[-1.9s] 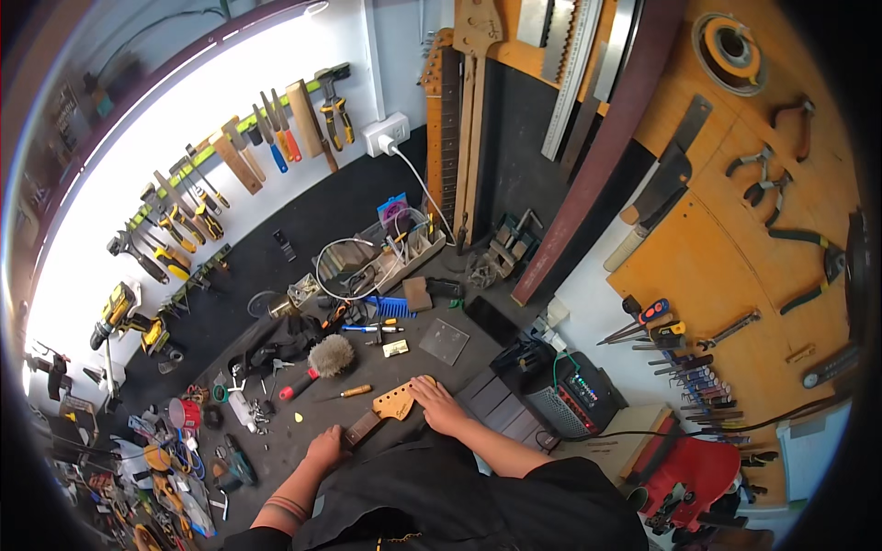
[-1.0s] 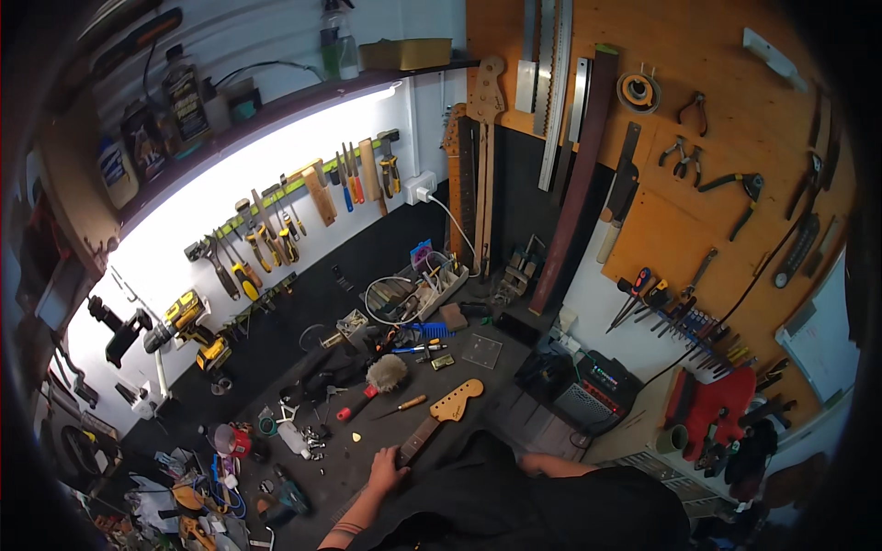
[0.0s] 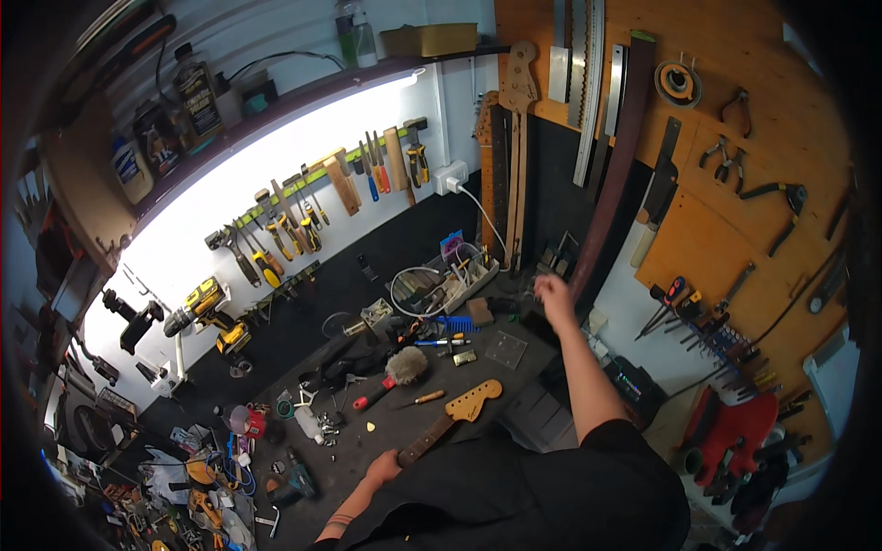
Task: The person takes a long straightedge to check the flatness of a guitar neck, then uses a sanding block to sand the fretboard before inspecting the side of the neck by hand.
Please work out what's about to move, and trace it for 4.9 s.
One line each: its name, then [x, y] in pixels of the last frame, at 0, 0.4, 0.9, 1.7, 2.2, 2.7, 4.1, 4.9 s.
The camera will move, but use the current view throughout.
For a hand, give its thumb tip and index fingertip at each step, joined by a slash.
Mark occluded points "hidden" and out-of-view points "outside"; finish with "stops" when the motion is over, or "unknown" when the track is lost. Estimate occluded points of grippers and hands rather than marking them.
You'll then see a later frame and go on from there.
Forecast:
guitar neck with maple headstock: [413, 450] [397, 450] [363, 420] [374, 411] [380, 413] [326, 445] [217, 504] [193, 505]
long metal straightedge ruler: [594, 76] [592, 73] [592, 58] [600, 23] [596, 31] [569, 79] [186, 537] [152, 497]
left hand: [409, 468]/[398, 456] [389, 466]/[380, 458] [402, 434]/[384, 425] [409, 405]/[398, 406] [406, 400]/[400, 400] [362, 444]/[334, 415] [204, 520]/[154, 459] [200, 503]/[127, 440]
right hand: [539, 284]/[534, 281] [560, 184]/[572, 174] [562, 175]/[568, 171] [556, 175]/[552, 184] [559, 179]/[556, 189] [528, 264]/[521, 273] [405, 319]/[430, 282] [429, 216]/[454, 203]

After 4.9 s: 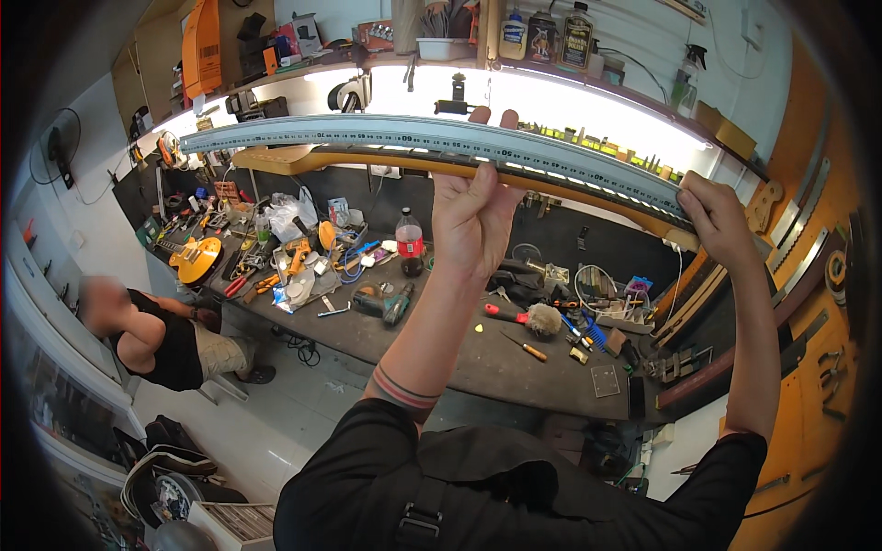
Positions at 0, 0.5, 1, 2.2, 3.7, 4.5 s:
guitar neck with maple headstock: [462, 165] [458, 154] [459, 154] [441, 137] [429, 371] [433, 355]
long metal straightedge ruler: [448, 136] [430, 120] [434, 113] [429, 101] [427, 354] [431, 362]
left hand: [489, 160]/[469, 112] [480, 144]/[470, 96] [473, 137]/[454, 86] [486, 143]/[440, 88] [439, 371]/[438, 377] [396, 354]/[401, 349]
right hand: [681, 191]/[693, 200] [688, 180]/[698, 188] [694, 174]/[705, 183] [703, 166]/[703, 166] [526, 379]/[532, 374] [507, 383]/[509, 376]

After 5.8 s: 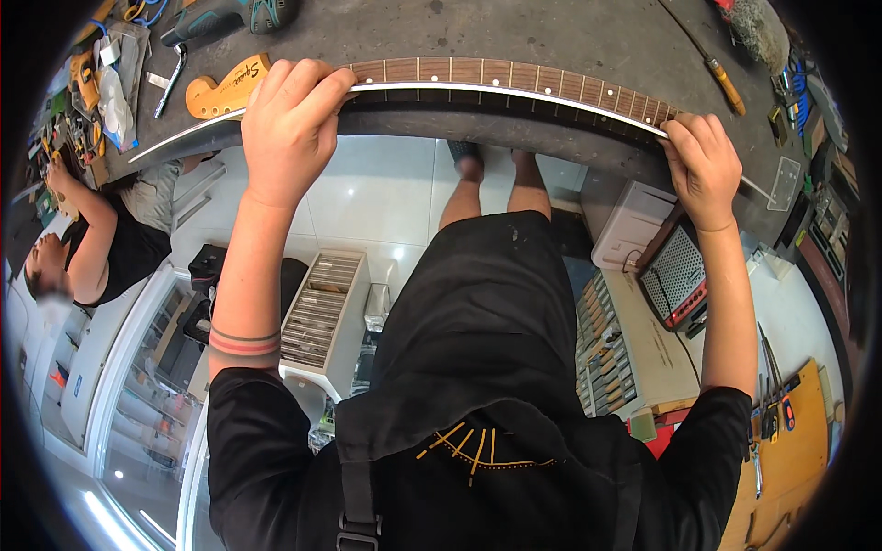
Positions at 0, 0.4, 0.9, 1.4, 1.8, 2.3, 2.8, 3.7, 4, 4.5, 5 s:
long metal straightedge ruler: [441, 87] [441, 86] [444, 84] [446, 82] [448, 84] [468, 43] outside outside stops
left hand: [336, 92]/[344, 77] [335, 96]/[352, 79] [337, 92]/[352, 78] [338, 91]/[352, 76] [339, 94]/[353, 78] [358, 45]/[362, 28] outside [413, 276]/[399, 266] [421, 287]/[409, 276] [421, 275]/[408, 265] [422, 270]/[410, 255]
right hand: [659, 137]/[666, 124] [662, 137]/[670, 124] [663, 135]/[672, 122] [664, 131]/[671, 121] [664, 133]/[669, 123] [691, 106]/[696, 97] [688, 72]/[707, 46] unknown

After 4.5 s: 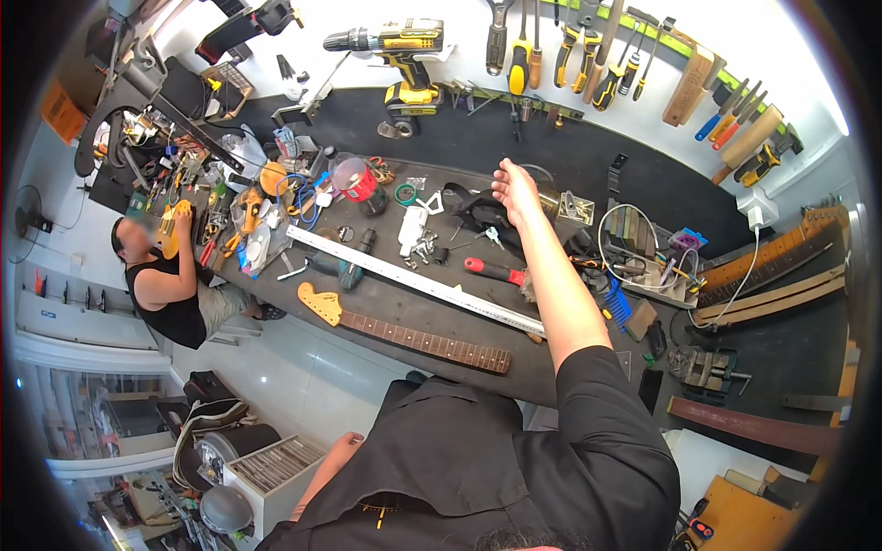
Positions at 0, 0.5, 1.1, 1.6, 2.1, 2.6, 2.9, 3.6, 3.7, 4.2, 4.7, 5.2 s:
small dark hex key: hidden hidden hidden [408, 209] [374, 350] [337, 302] [345, 304] [349, 300] [349, 301] [340, 312] [340, 313] [344, 307]
left hand: [365, 443]/[359, 438] [367, 436]/[363, 429] [367, 427]/[363, 422] [359, 377]/[356, 361] [362, 351]/[361, 345] [335, 302]/[334, 297] [342, 303]/[341, 299] [348, 298]/[347, 293] [347, 298]/[347, 294] [339, 309]/[338, 304] [338, 311]/[338, 306] [346, 298]/[347, 296]
right hand: [502, 158]/[497, 163] [565, 43]/[542, 40] [557, 29]/[549, 30] [411, 224]/[416, 231] [385, 357]/[389, 342] [376, 335]/[372, 305] stops

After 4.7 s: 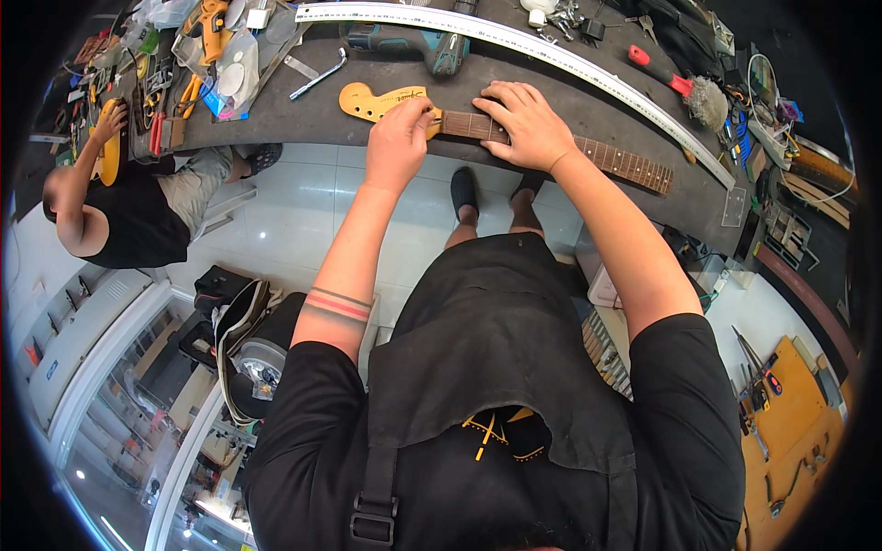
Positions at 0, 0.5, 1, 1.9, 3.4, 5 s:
small dark hex key: [433, 117] [427, 106] [436, 96] [438, 103] [440, 115] [455, 202]
left hand: [428, 114]/[427, 105] [429, 92]/[429, 89] [435, 93]/[432, 89] [435, 101]/[436, 86] [436, 109]/[436, 101] [449, 192]/[447, 186]
right hand: [489, 140]/[477, 99] [490, 139]/[478, 99] [495, 141]/[482, 101] [481, 141]/[464, 89] [485, 144]/[463, 93] [591, 27]/[590, 19]

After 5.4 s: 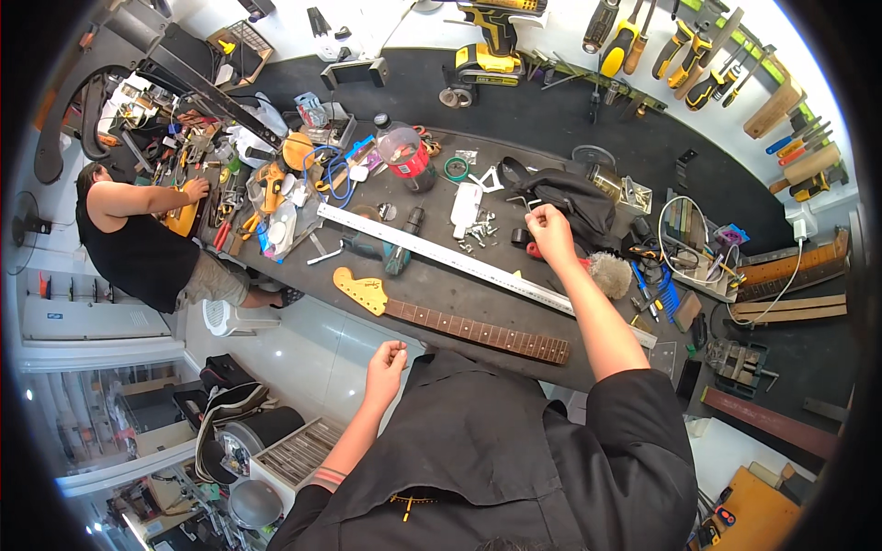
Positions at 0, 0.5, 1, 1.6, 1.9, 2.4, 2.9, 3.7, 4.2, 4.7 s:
silver L-shaped hex key: [531, 204] [575, 128] [574, 82] [585, 94] [577, 101] [576, 93] [574, 100] [581, 97] stops
left hand: [403, 351]/[404, 346] [411, 345]/[412, 341] [421, 344]/[422, 340] [419, 351]/[419, 349] [412, 347]/[412, 344] [409, 353]/[408, 351] stops
right hand: [526, 215]/[533, 217] [569, 145]/[570, 149] [563, 82]/[564, 87] [565, 88]/[566, 94] [573, 96]/[570, 98] [581, 85]/[563, 84] [583, 90]/[575, 89] [569, 85]/[560, 88] [563, 81]/[560, 94] [563, 82]/[568, 96]

